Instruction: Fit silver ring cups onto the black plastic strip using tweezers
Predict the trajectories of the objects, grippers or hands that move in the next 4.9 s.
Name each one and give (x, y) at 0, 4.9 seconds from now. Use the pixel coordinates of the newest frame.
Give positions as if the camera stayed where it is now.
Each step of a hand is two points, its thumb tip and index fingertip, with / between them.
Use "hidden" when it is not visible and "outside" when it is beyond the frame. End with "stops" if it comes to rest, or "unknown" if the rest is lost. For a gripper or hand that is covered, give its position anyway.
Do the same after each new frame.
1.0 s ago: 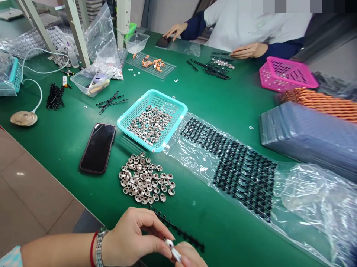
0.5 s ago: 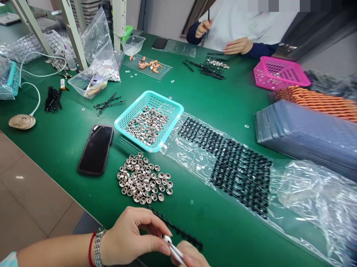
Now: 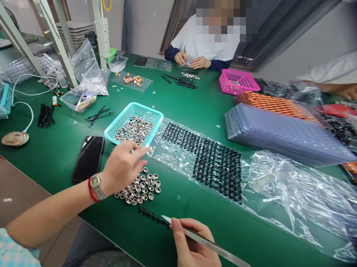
left hand: (143, 157)/(149, 150) (140, 174)/(145, 176)

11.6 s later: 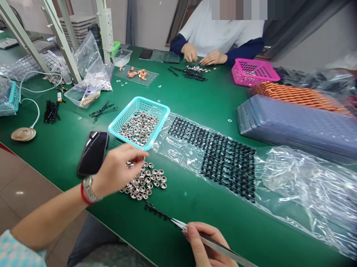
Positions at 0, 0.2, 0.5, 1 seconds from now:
left hand: (141, 161)/(149, 157) (142, 151)/(148, 145) (148, 191)/(147, 196) (149, 197)/(148, 205)

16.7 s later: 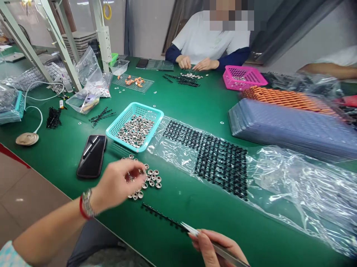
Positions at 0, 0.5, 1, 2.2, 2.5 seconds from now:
metal tweezers: hidden (219, 245) (208, 244) (184, 230) (185, 224)
left hand: (141, 175)/(145, 171) (159, 182)/(159, 187) (153, 215)/(153, 219) (155, 241)/(153, 246) (148, 229)/(149, 231)

